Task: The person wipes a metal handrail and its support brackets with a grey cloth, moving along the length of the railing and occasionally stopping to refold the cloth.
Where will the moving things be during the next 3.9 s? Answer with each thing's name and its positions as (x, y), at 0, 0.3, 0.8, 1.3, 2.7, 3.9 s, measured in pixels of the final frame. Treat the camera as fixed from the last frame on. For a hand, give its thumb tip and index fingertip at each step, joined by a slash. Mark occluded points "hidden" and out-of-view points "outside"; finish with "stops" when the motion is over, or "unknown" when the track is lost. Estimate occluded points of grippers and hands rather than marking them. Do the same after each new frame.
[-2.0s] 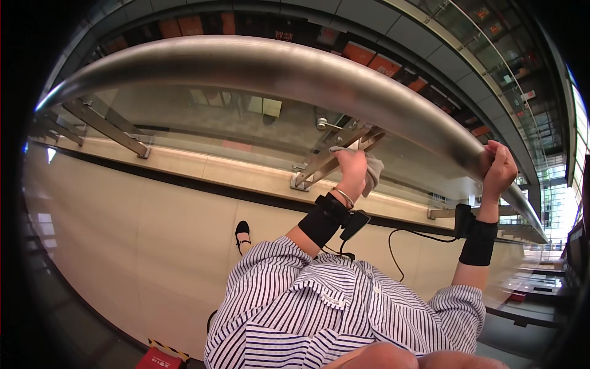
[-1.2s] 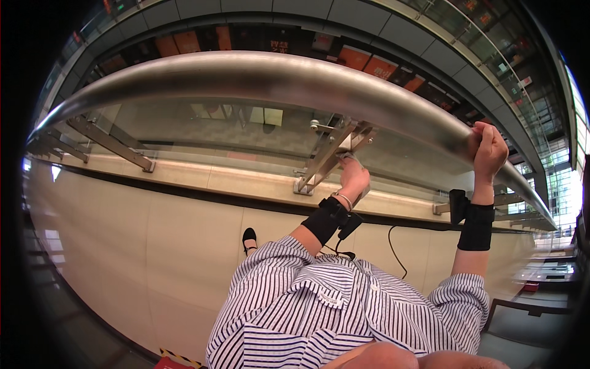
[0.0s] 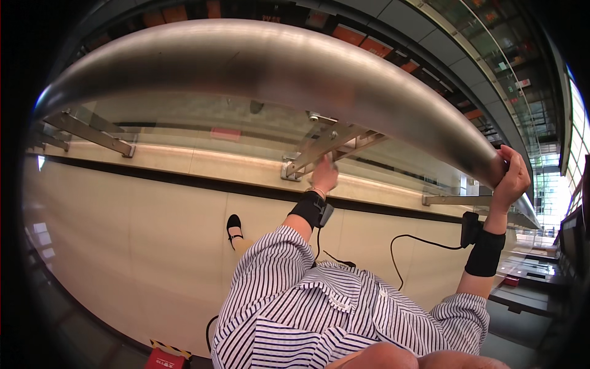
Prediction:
grey cloth: (327, 161) (339, 163) (323, 168) (323, 170) (328, 165) (319, 192)
left hand: (333, 167)/(331, 148) (344, 167)/(334, 148) (325, 176)/(319, 160) (329, 174)/(319, 157) (332, 170)/(319, 148) (315, 187)/(310, 176)
right hand: (515, 154)/(503, 146) (516, 157)/(504, 150) (519, 158)/(507, 150) (522, 165)/(509, 156) (513, 156)/(501, 149) (521, 165)/(506, 157)

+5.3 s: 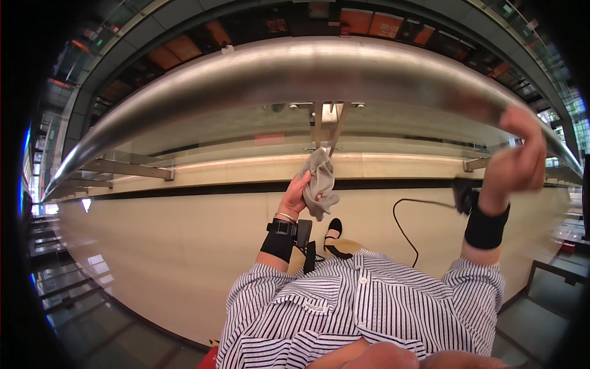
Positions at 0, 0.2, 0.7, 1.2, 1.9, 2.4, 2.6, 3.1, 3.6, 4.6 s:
grey cloth: (319, 183) (314, 172) (319, 183) (322, 176) (339, 174) (325, 141) (333, 149) (329, 151) (322, 146) (332, 131)
left hand: (308, 169)/(320, 163) (306, 161)/(314, 152) (306, 176)/(311, 154) (307, 161)/(325, 160) (236, 168)/(253, 134) (159, 37)/(175, 26) (189, 11)/(203, 13) unknown
right hand: (527, 133)/(506, 114) (378, 175)/(379, 172) (333, 174)/(338, 186) (344, 179)/(328, 181) (342, 173)/(341, 172) (321, 136)/(330, 126) (332, 148)/(335, 145) (328, 144)/(339, 133) (315, 146)/(322, 135) (328, 130)/(332, 128)

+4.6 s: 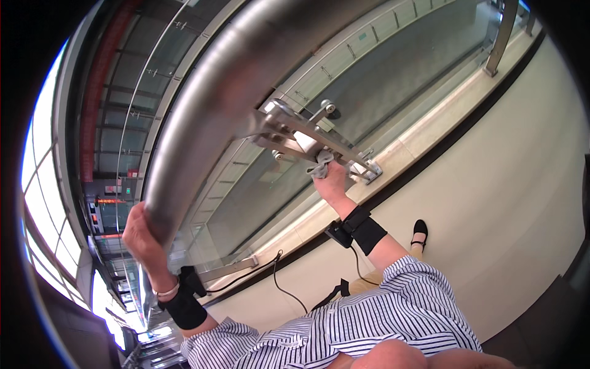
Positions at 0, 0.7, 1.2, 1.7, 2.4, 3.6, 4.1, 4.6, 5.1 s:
grey cloth: (321, 166) (343, 176) (324, 194) (321, 200) (319, 180) (265, 174) (339, 197) (325, 141) (341, 153)
left hand: (137, 211)/(144, 205) (164, 193)/(167, 197) (295, 200)/(288, 186) (295, 198)/(297, 191) (149, 196)/(153, 195) (141, 197)/(144, 198) (326, 201)/(337, 175) (337, 145)/(320, 140) (352, 157)/(337, 149)
right hand: (316, 168)/(319, 164) (352, 169)/(342, 164) (335, 187)/(320, 181) (328, 192)/(321, 193) (323, 158)/(315, 151) (277, 169)/(260, 167) (330, 183)/(332, 177) outside outside

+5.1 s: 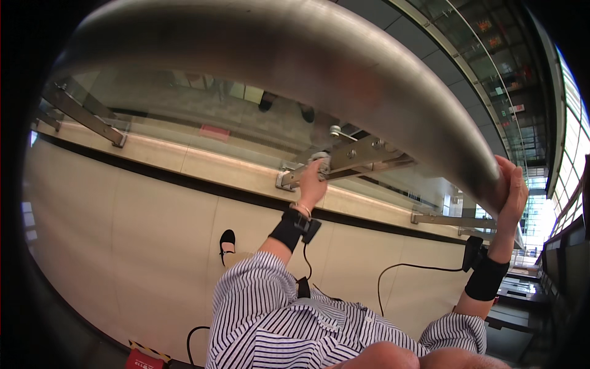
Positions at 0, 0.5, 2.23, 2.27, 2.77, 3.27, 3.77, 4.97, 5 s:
grey cloth: (321, 165) (297, 176) (300, 180) (305, 178) (307, 176) (342, 163) (371, 157) (345, 204) (349, 202)
left hand: (324, 177)/(323, 160) (302, 185)/(300, 176) (300, 188)/(299, 179) (303, 186)/(304, 175) (306, 186)/(308, 170) (342, 176)/(347, 157) (365, 160)/(378, 146) (345, 213)/(342, 183) (346, 211)/(344, 182)
right hand: (521, 170)/(498, 159) (521, 173)/(501, 160) (546, 193)/(540, 182) (547, 195)/(540, 185) (546, 200)/(539, 191) (499, 167)/(489, 163) (493, 154)/(480, 162) (369, 204)/(364, 191) (372, 204)/(367, 190)

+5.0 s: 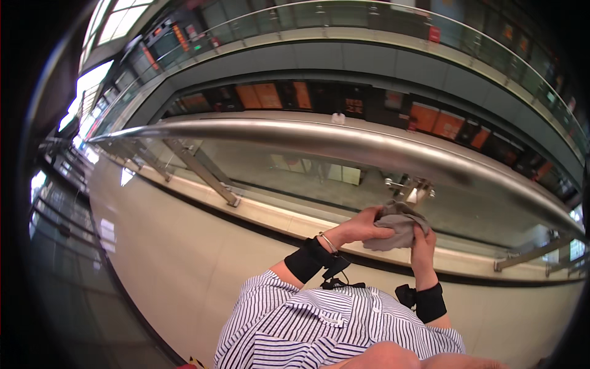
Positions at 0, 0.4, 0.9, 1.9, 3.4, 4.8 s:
grey cloth: (396, 228) (396, 230) (412, 227) (452, 209) (467, 175) (519, 198)
left hand: (391, 231)/(393, 215) (391, 228)/(396, 213) (401, 236)/(402, 225) (395, 126)/(373, 133) (362, 132)/(356, 131) (396, 137)/(386, 139)
right hand: (414, 227)/(411, 219) (428, 224)/(415, 215) (421, 223)/(409, 214) (480, 213)/(466, 190) (467, 188)/(474, 168) (522, 210)/(526, 191)

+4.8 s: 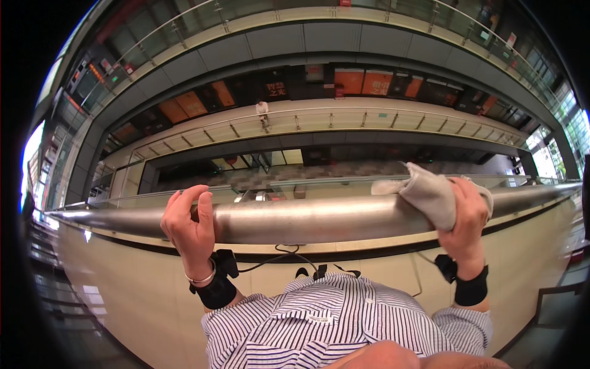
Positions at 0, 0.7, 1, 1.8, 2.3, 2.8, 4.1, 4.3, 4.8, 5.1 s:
grey cloth: (435, 195) (395, 200) (510, 184) (526, 195) (514, 201) (382, 176) (483, 194) (372, 206) (361, 217) (309, 229)
left hand: (205, 192)/(205, 191) (196, 196)/(200, 194) (201, 194)/(205, 190) (194, 192)/(200, 190) (194, 189)/(198, 187) (200, 188)/(204, 190) (217, 202)/(216, 197) (211, 200)/(213, 197) (190, 244)/(190, 234) (249, 258)/(238, 248)
right hand: (443, 210)/(446, 183) (411, 211)/(421, 183) (511, 193)/(514, 186) (520, 202)/(533, 200) (515, 206)/(527, 205) (375, 193)/(381, 189) (478, 204)/(495, 194) (370, 226)/(381, 202) (363, 226)/(365, 198) (314, 242)/(306, 211)

